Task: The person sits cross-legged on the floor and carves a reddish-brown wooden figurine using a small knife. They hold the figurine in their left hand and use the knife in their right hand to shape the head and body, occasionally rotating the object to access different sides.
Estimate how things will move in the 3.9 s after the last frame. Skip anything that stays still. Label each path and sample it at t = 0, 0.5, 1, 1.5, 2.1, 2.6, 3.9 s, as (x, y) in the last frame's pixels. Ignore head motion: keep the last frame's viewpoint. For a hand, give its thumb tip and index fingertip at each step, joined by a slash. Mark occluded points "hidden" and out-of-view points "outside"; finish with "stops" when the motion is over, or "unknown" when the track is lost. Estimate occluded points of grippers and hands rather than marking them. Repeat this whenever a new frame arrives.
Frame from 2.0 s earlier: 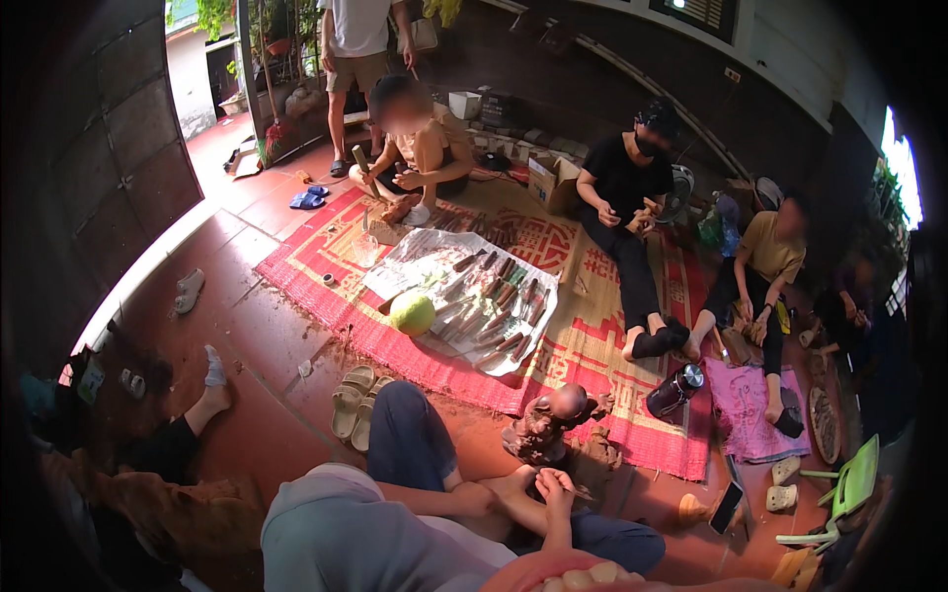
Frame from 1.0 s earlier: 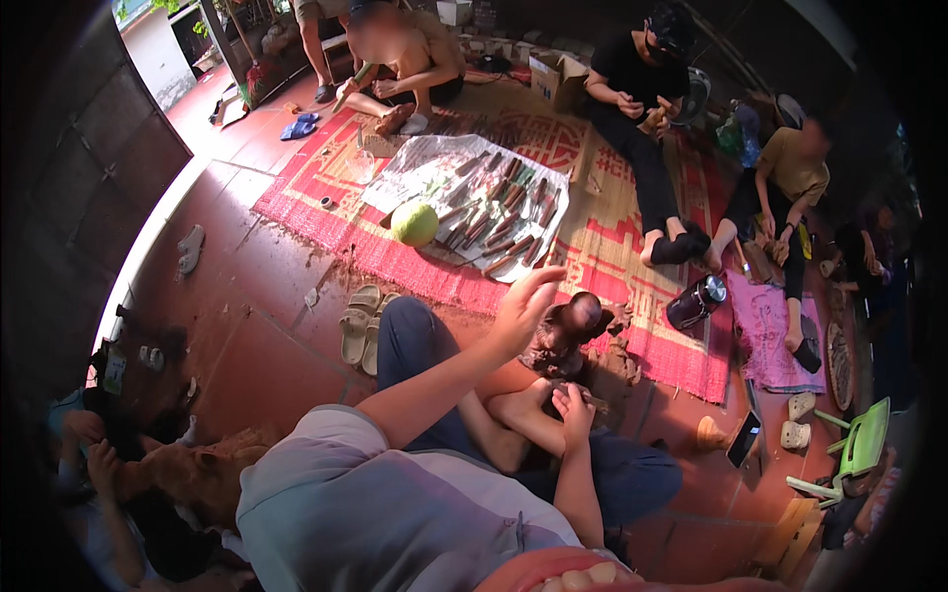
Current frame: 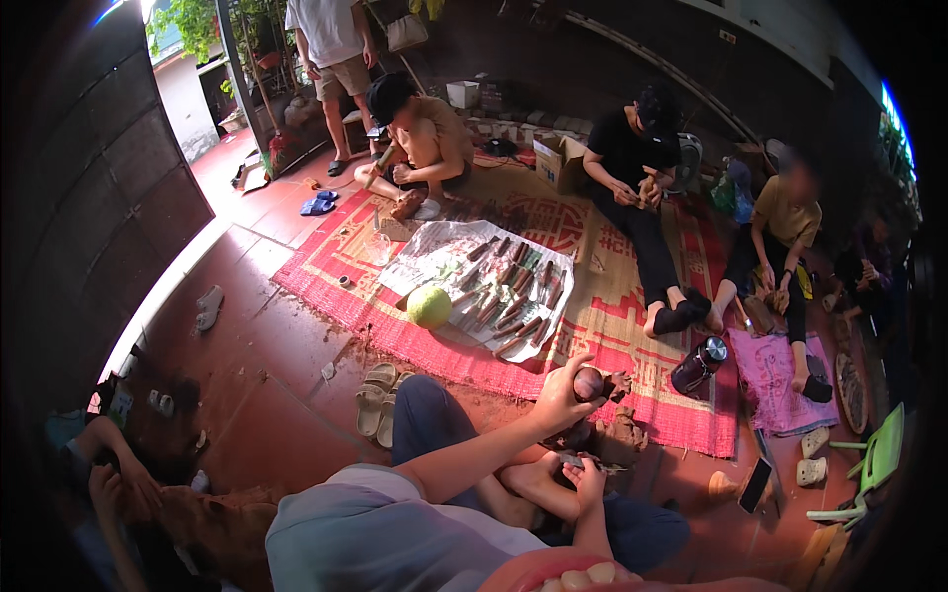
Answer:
reddish-brown wooden figurine: (584, 403) (561, 394) (540, 392) (540, 392) (545, 390) (536, 391) (525, 407)
flat steel carving knife: (590, 463) (591, 462) (600, 469) (597, 464) (637, 361) (568, 306) (574, 324)
left hand: (600, 402)/(591, 357) (567, 396)/(570, 360) (488, 422)/(487, 394) (505, 508)/(514, 491) (551, 392)/(549, 347) (538, 382)/(541, 353) (532, 401)/(531, 364)
right hand: (585, 456)/(582, 453) (588, 454)/(587, 451) (582, 461)/(581, 457) (578, 460)/(581, 455) (614, 362)/(612, 356) (541, 339)/(545, 333) (545, 363)/(539, 358)

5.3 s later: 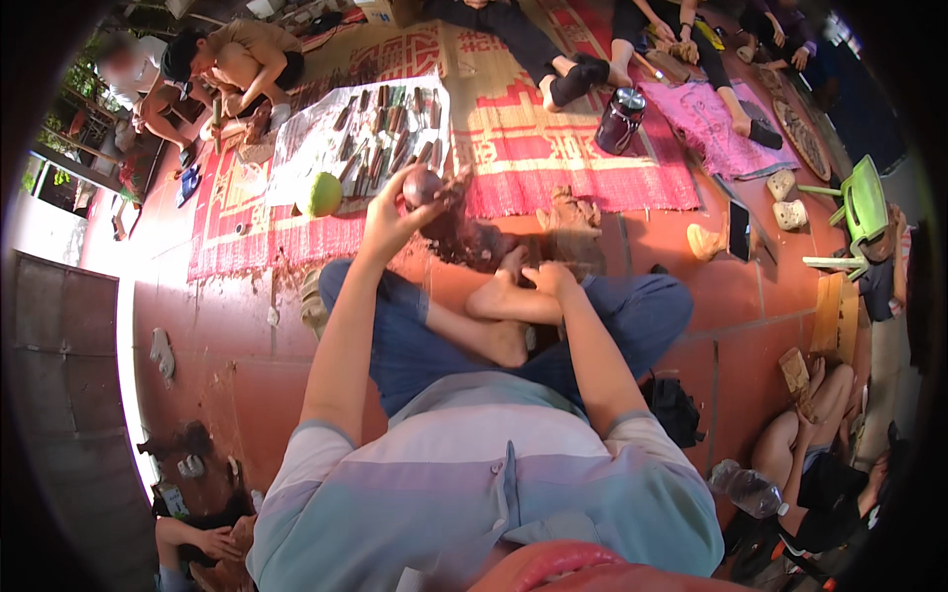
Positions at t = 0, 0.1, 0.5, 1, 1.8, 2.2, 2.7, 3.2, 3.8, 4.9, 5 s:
reddish-brown wooden figurine: (449, 221) (451, 213) (419, 197) (384, 213) (410, 191) (431, 210) (461, 202) (455, 215) (467, 231) (464, 216) (465, 240)
flat steel carving knife: (539, 271) (568, 262) hidden hidden hidden hidden (572, 256) (547, 253) (449, 118) (420, 94) (403, 121)
left hand: (438, 205)/(420, 162) (435, 186)/(425, 154) (367, 134)/(358, 122) (307, 192)/(310, 191) (391, 148)/(366, 143) (423, 196)/(409, 165) (453, 181)/(424, 152) (446, 193)/(414, 164) (450, 217)/(426, 162) (445, 209)/(431, 168) (446, 207)/(431, 164)
right hand: (527, 276)/(527, 272) (528, 270)/(530, 271) (528, 279)/(529, 274) (513, 265)/(524, 272) (512, 275)/(519, 281) (516, 275)/(520, 279) (523, 258)/(528, 271) (531, 249)/(530, 257) (418, 175)/(410, 170) (415, 168)/(407, 166) (412, 184)/(409, 180)

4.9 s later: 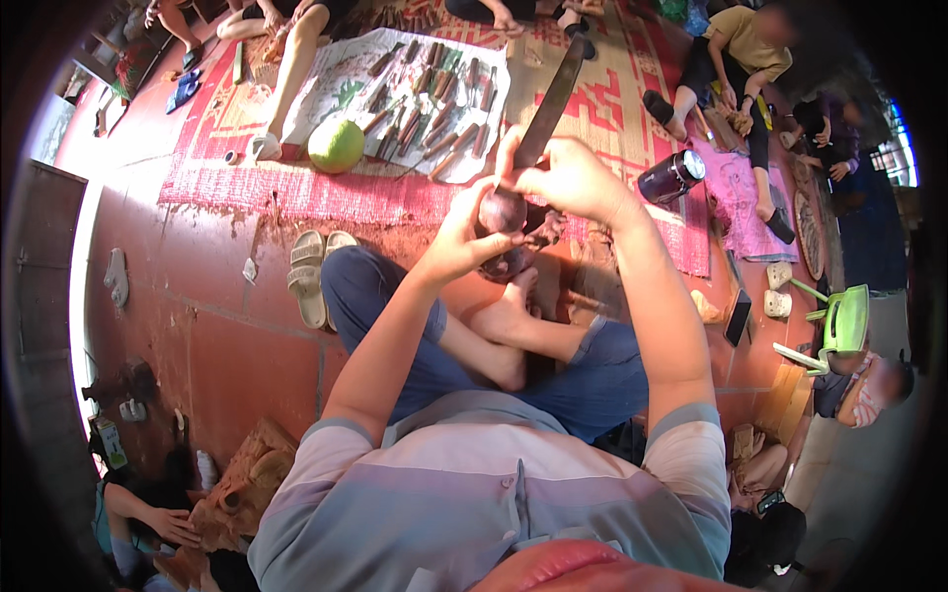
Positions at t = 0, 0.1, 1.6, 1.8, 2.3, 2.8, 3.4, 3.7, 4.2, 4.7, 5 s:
reddish-brown wooden figurine: (508, 231) (504, 258) (500, 223) (506, 231) (505, 260) (504, 258) (502, 244) (497, 240) (492, 230) stops
flat steel carving knife: (551, 107) (516, 128) (501, 97) (496, 105) (460, 154) (513, 142) (545, 139) (564, 148) (650, 236) (609, 270) (601, 285)
left hand: (517, 238)/(507, 180) (522, 240)/(510, 177) (513, 239)/(499, 180) (509, 230)/(504, 192) (513, 246)/(490, 179) (516, 238)/(506, 178) (506, 233)/(492, 174) (508, 226)/(495, 168) (503, 219)/(500, 170) (319, 266)/(295, 249) (400, 326)/(378, 290)
right hand: (512, 191)/(504, 185) (502, 207)/(499, 202) (485, 186)/(483, 185) (487, 190)/(479, 184) (493, 197)/(480, 195) (501, 203)/(498, 202) (501, 213)/(502, 204) (501, 207)/(505, 199) (613, 226)/(612, 220) (586, 265)/(581, 267) (579, 269)/(578, 266)

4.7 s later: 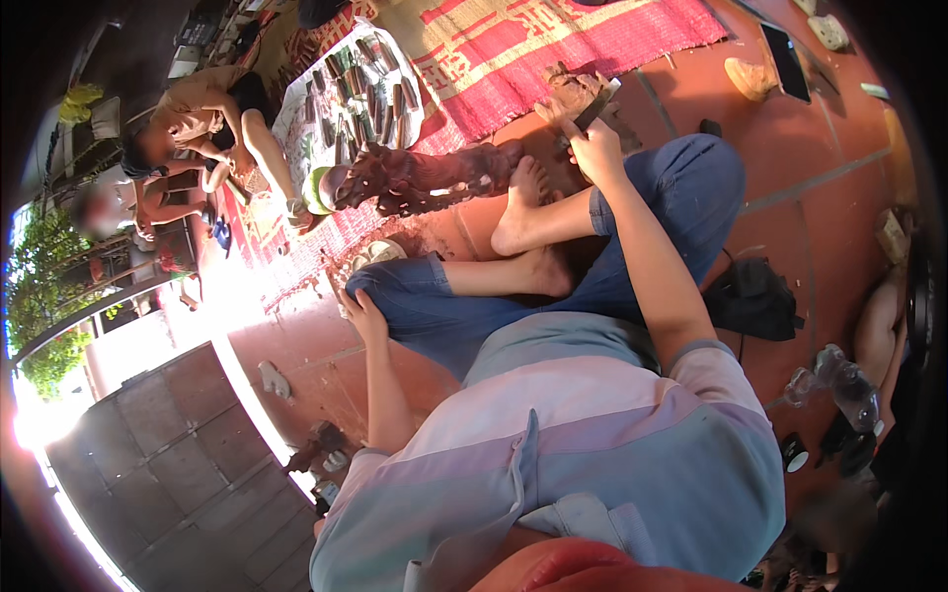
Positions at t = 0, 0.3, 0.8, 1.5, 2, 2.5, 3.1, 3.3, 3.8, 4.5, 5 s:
reddish-brown wooden figurine: (422, 176) (422, 176) (422, 176) (422, 176) (422, 176) (422, 176) (428, 175) (426, 177) (412, 205) (430, 200) (424, 209)
flat steel carving knife: (594, 108) (596, 130) (553, 120) (581, 166) (575, 160) (584, 155) (554, 149) (558, 163) (529, 174) (521, 182) (514, 188)
left hand: (360, 286)/(343, 284) (446, 289)/(409, 273) (496, 256)/(480, 262) (493, 279)/(491, 289) (578, 326)/(575, 306) (407, 348)/(397, 315) (374, 210)/(355, 154) (369, 202)/(371, 168) (348, 227)/(357, 201) (361, 166)/(378, 160) (359, 167)/(376, 156)
right hand: (562, 122)/(565, 126) (557, 132)/(554, 129) (529, 138)/(543, 135) (560, 177)/(570, 179) (558, 176)/(566, 175) (549, 179)/(559, 179) (528, 150)/(543, 155) (519, 158)/(534, 161) (507, 174)/(512, 170) (502, 181)/(506, 175) (499, 186)/(504, 182)

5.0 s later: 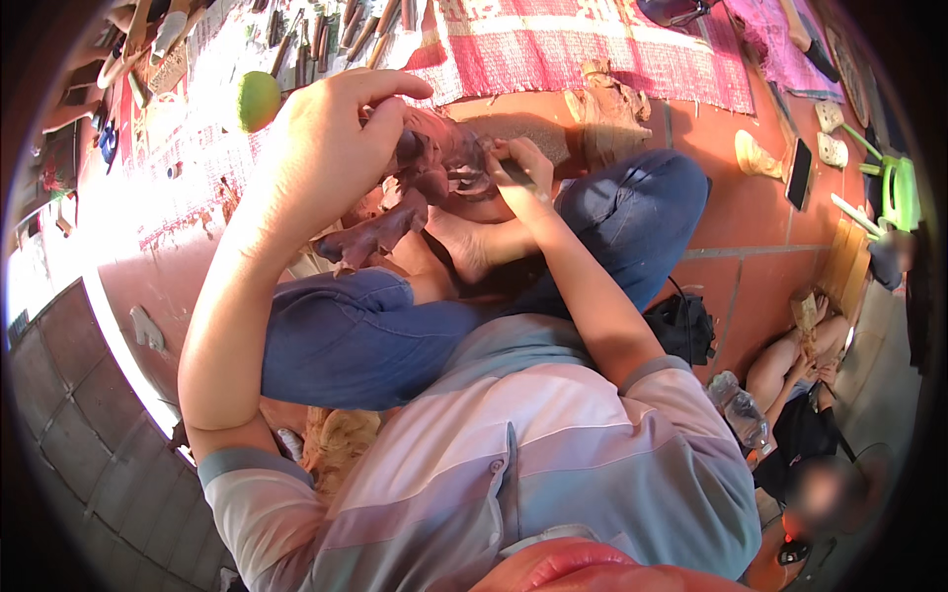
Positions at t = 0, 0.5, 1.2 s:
left hand: (393, 99)/(416, 89) (373, 100)/(407, 92) (379, 101)/(412, 93)

